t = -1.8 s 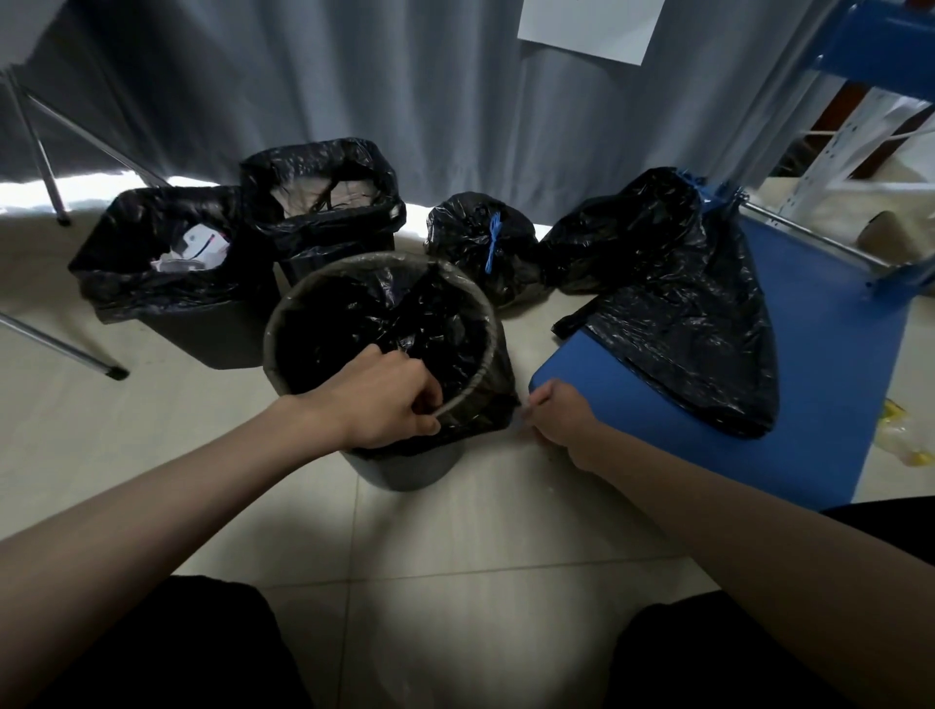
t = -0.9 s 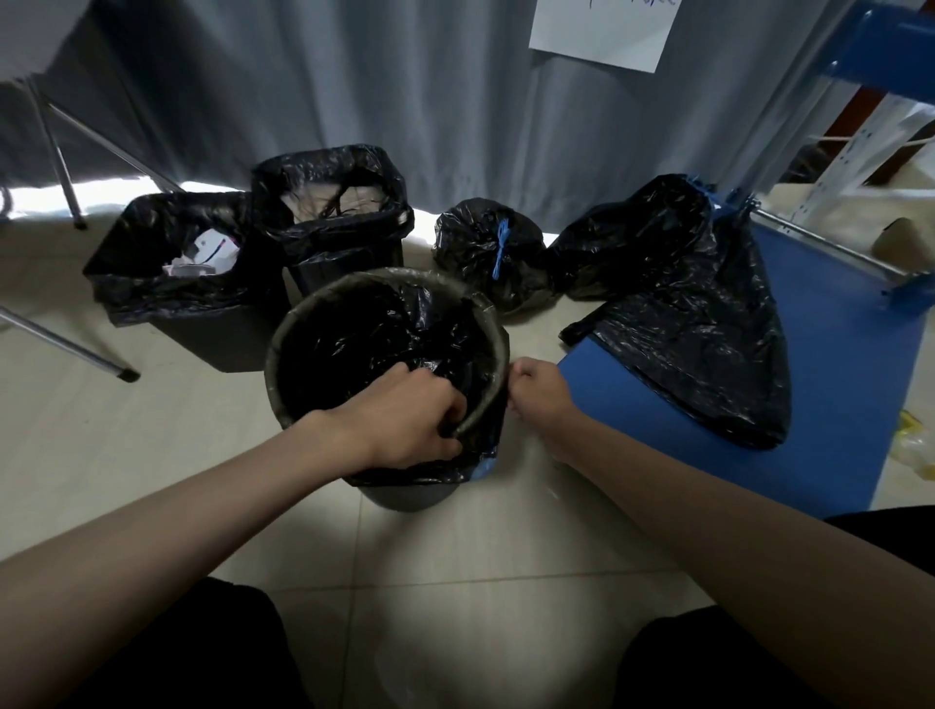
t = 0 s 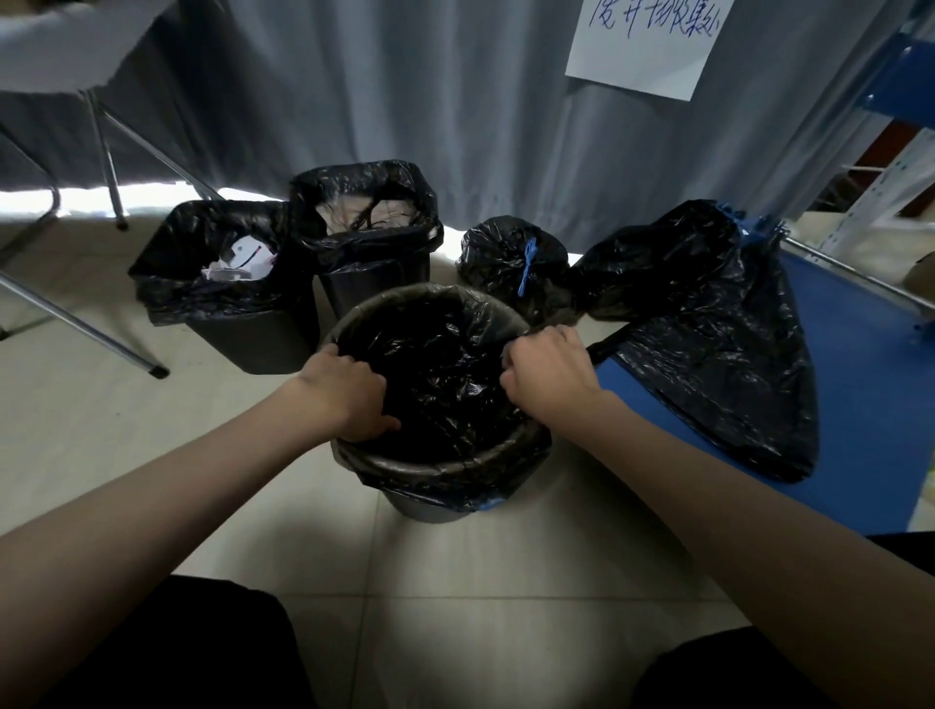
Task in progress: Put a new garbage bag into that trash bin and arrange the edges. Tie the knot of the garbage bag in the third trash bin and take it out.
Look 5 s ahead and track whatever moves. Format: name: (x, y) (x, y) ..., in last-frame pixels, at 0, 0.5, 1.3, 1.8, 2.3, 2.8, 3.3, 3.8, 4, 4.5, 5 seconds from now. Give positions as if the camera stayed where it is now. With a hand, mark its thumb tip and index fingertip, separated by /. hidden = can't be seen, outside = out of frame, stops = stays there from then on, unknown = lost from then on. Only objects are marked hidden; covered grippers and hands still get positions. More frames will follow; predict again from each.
round gray trash bin: (438, 405) (430, 404) (384, 330) (383, 317) (391, 290) (383, 280) stops
empty black garbage bag: (438, 383) (429, 377) (377, 288) (374, 277) (385, 248) stops
square dark trash bin: (241, 304) (241, 304) (241, 304) (241, 304) (241, 304) (227, 296) (224, 304) (223, 385) (260, 434) (438, 489) (527, 490)
black drawstring bag with paper waste: (229, 263) (229, 263) (229, 263) (229, 263) (229, 263) (221, 257) (230, 273) (235, 353) (281, 397) (443, 450) (508, 469)
left hand: (406, 416)/(373, 395) (475, 473)/(472, 449) (367, 375)/(376, 346) (384, 409)/(367, 337) (390, 352)/(382, 285) (174, 311)/(156, 280) (157, 307)/(163, 296) (165, 352)/(155, 357) (161, 377)/(168, 359) (375, 383)/(385, 371) (457, 354)/(479, 347)
right hand: (506, 364)/(510, 363) (533, 352)/(530, 322) (455, 381)/(439, 318) (456, 381)/(443, 305) (419, 307)/(425, 260) (256, 292)/(253, 262) (267, 298)/(267, 283) (291, 376)/(289, 372) (355, 416)/(356, 412) (555, 433)/(551, 427) (621, 392)/(605, 408)

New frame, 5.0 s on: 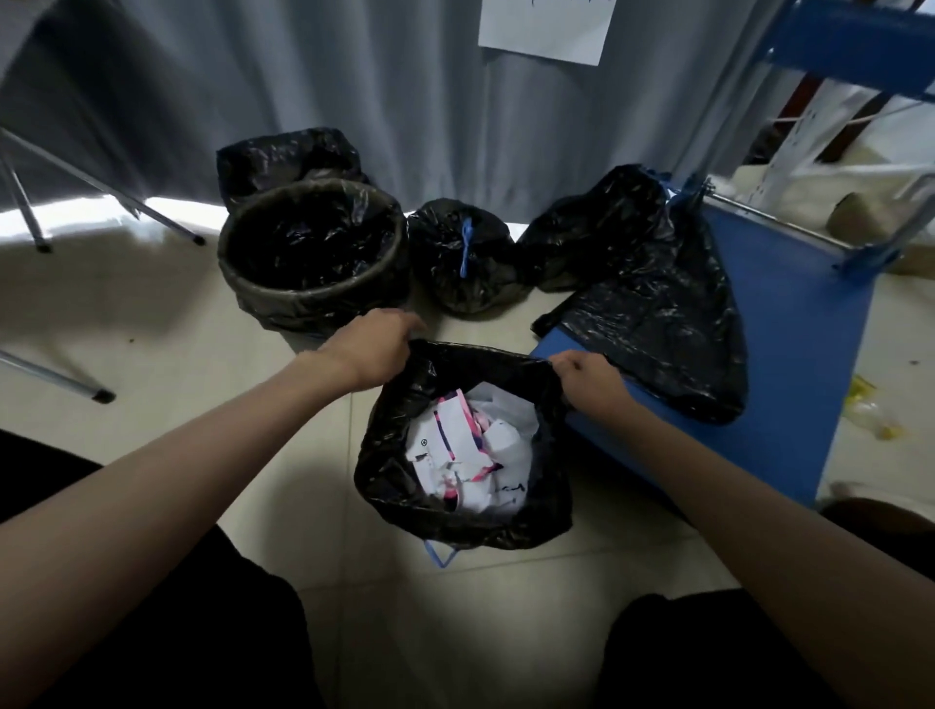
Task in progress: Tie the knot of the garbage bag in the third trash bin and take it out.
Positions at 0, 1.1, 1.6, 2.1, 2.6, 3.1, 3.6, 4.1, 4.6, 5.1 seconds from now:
square dark trash bin: (465, 460) (455, 405) stops
black drawstring bag with paper waste: (466, 446) (464, 446) (464, 442) (458, 442) (454, 423) (456, 417) (456, 412) (451, 416) (445, 392) (447, 380)
left hand: (398, 341)/(421, 331) (480, 359)/(485, 347) (452, 350)/(443, 326) (408, 346)/(406, 338) (392, 346)/(387, 330) (396, 330)/(381, 303) (426, 319)/(416, 320) (408, 356)/(372, 322) (383, 337)/(371, 320) (406, 318)/(396, 279)
right hand: (560, 359)/(548, 376) (520, 360)/(498, 341) (537, 363)/(551, 359) (547, 370)/(556, 370) (532, 344)/(536, 335) (550, 350)/(561, 342) (555, 352)/(565, 348) (530, 383)/(548, 390) (535, 346)/(537, 348) (541, 393)/(554, 389)

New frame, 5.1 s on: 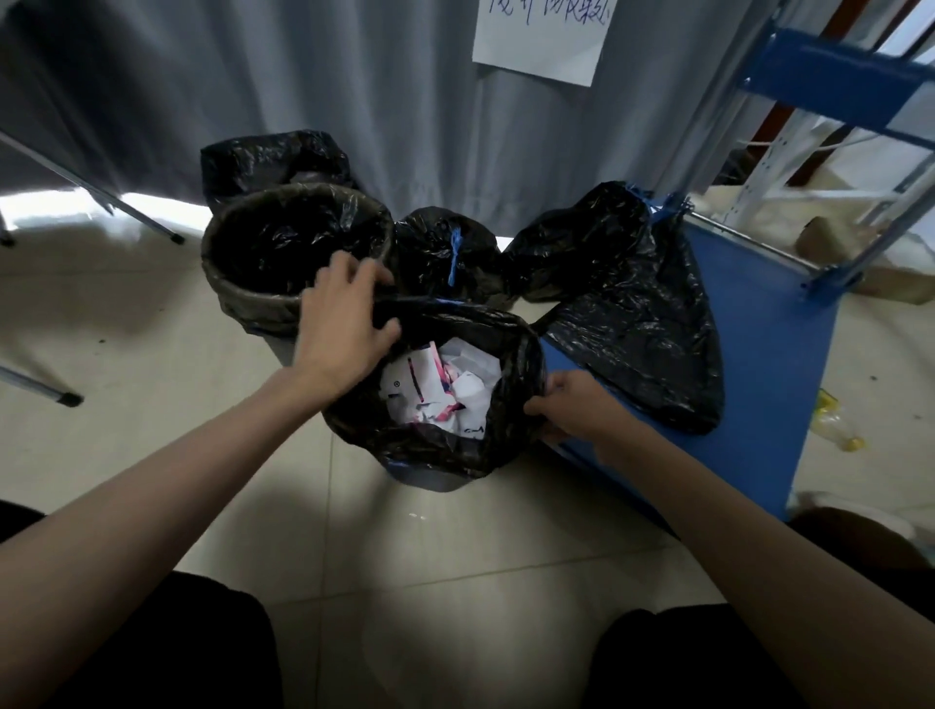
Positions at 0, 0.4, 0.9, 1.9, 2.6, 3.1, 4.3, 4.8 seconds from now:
black drawstring bag with paper waste: (435, 389) (431, 380) (434, 380) (441, 377) (436, 375) (440, 376) (432, 353) (434, 353)
left hand: (395, 326)/(385, 287) (493, 439)/(487, 445) (480, 431)/(470, 431) (438, 430)/(441, 403) (334, 380)/(348, 394) (364, 359)/(350, 368) (301, 263)/(326, 246) (397, 277)/(384, 247)
right hand: (528, 404)/(541, 400) (539, 374)/(553, 362) (502, 411)/(501, 411) (526, 385)/(539, 375) (542, 387)/(544, 375) (540, 358)/(544, 365) (538, 320)/(539, 310) (484, 319)/(499, 300)

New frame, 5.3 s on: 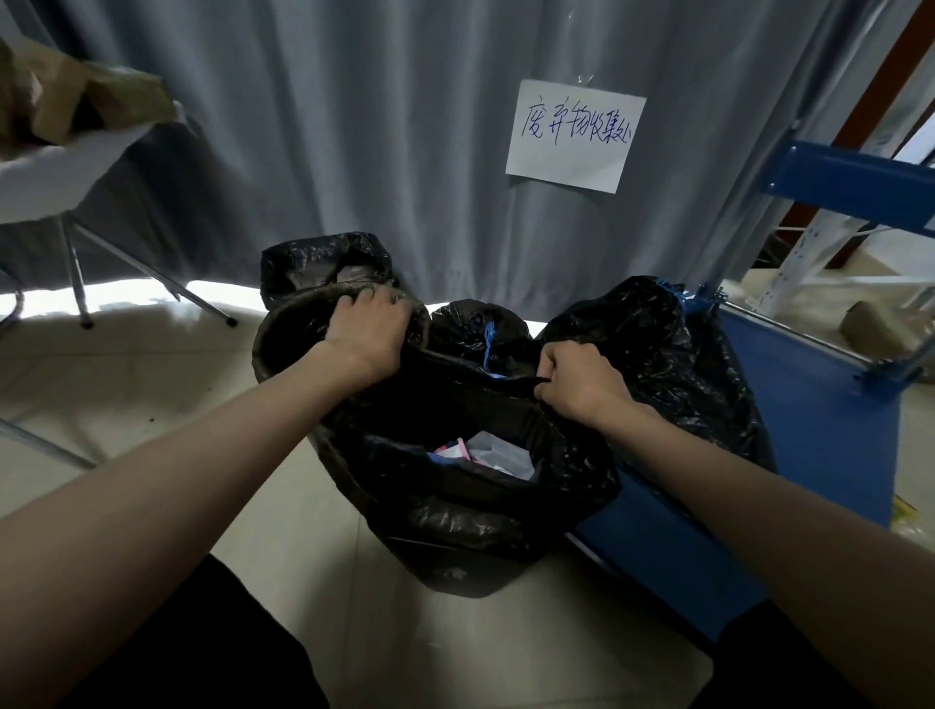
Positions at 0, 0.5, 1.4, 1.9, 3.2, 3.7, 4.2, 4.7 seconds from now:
black drawstring bag with paper waste: (467, 455) (468, 458) (446, 471) (446, 473) (453, 475) stops
left hand: (397, 354)/(398, 318) (501, 384)/(496, 385) (465, 285)/(457, 299) (436, 284)/(433, 296) (503, 383)/(482, 376) (485, 357)/(471, 356) (498, 324)/(481, 328) (518, 306)/(502, 312)
right hand: (543, 389)/(543, 382) (534, 400)/(540, 391) (524, 411)/(542, 405) (544, 444)/(546, 423) (537, 416)/(545, 403) (506, 396)/(510, 381) (518, 403)/(520, 391) (446, 378)/(448, 361)

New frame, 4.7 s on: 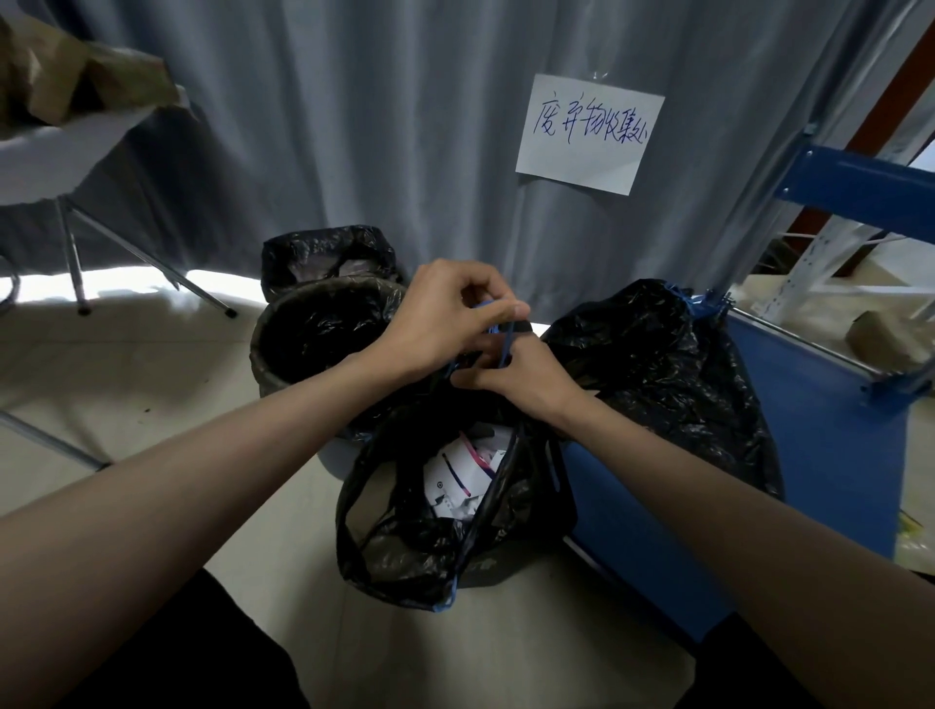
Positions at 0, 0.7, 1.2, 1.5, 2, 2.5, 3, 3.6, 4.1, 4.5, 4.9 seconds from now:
black drawstring bag with paper waste: (456, 481) (464, 475) (475, 471) (479, 469) (471, 474) (476, 479) (471, 470) (479, 467) stops
left hand: (528, 307)/(510, 313) (467, 387)/(455, 377) (451, 400)/(435, 382) (459, 358)/(448, 356) (476, 411)/(462, 393) (451, 475)/(452, 463) (456, 417)/(440, 403) (459, 488)/(442, 465) (508, 393)/(490, 398) (487, 370)/(466, 380) (475, 340)/(455, 352)
right hand: (450, 378)/(452, 361) (492, 346)/(506, 355) (498, 313)/(503, 322) (494, 293)/(497, 296) (514, 359)/(530, 328) (486, 425)/(482, 425) (477, 444)/(492, 434) (517, 332)/(513, 339) (492, 323)/(485, 335) (492, 438)/(502, 431) (474, 445)/(485, 427)

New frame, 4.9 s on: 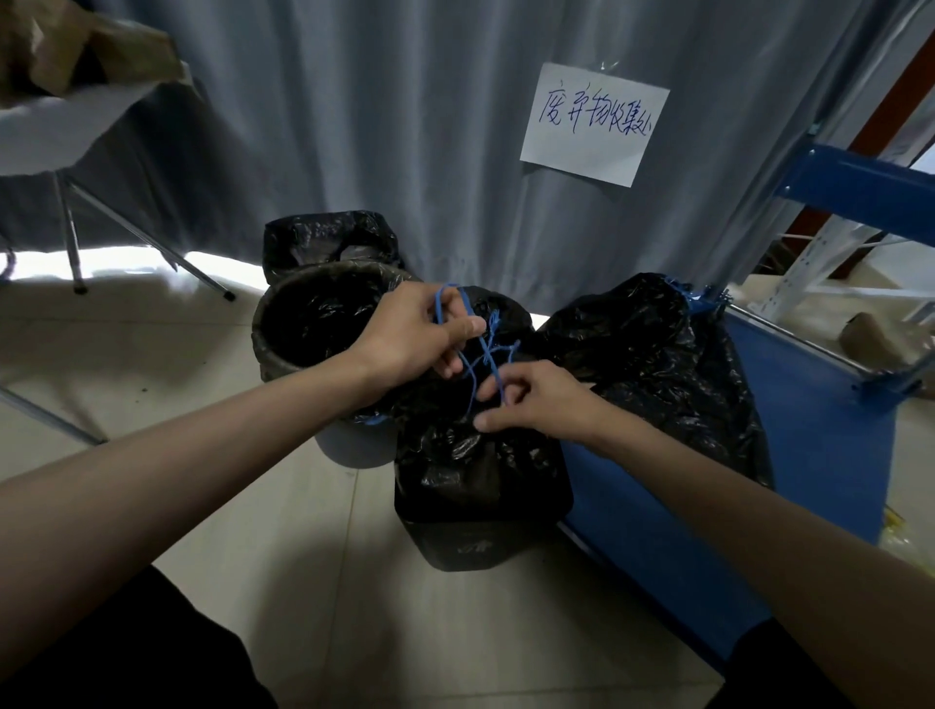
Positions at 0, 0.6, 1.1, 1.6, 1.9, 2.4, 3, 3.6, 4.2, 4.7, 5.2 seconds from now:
black drawstring bag with paper waste: (481, 449) (482, 446) (483, 436) (487, 435) (491, 432) (485, 432) (486, 433) (485, 434) stops
left hand: (480, 322)/(460, 334) (466, 418)/(459, 404) (476, 321)/(452, 379) (482, 290)/(489, 296) (486, 227)/(488, 251) (534, 251)/(520, 253) (509, 319)/(466, 344) (520, 352)/(512, 346) (523, 371)/(501, 373) (528, 373)/(533, 370) (500, 361)/(506, 379)
right hand: (476, 427)/(486, 410) (500, 369)/(505, 377) (522, 333)/(510, 348) (533, 345)/(520, 356) (555, 334)/(548, 332) (498, 319)/(473, 348) (524, 317)/(505, 345) (516, 335)/(512, 354) (526, 328)/(523, 361) (524, 351)/(529, 375) (503, 327)/(509, 370)

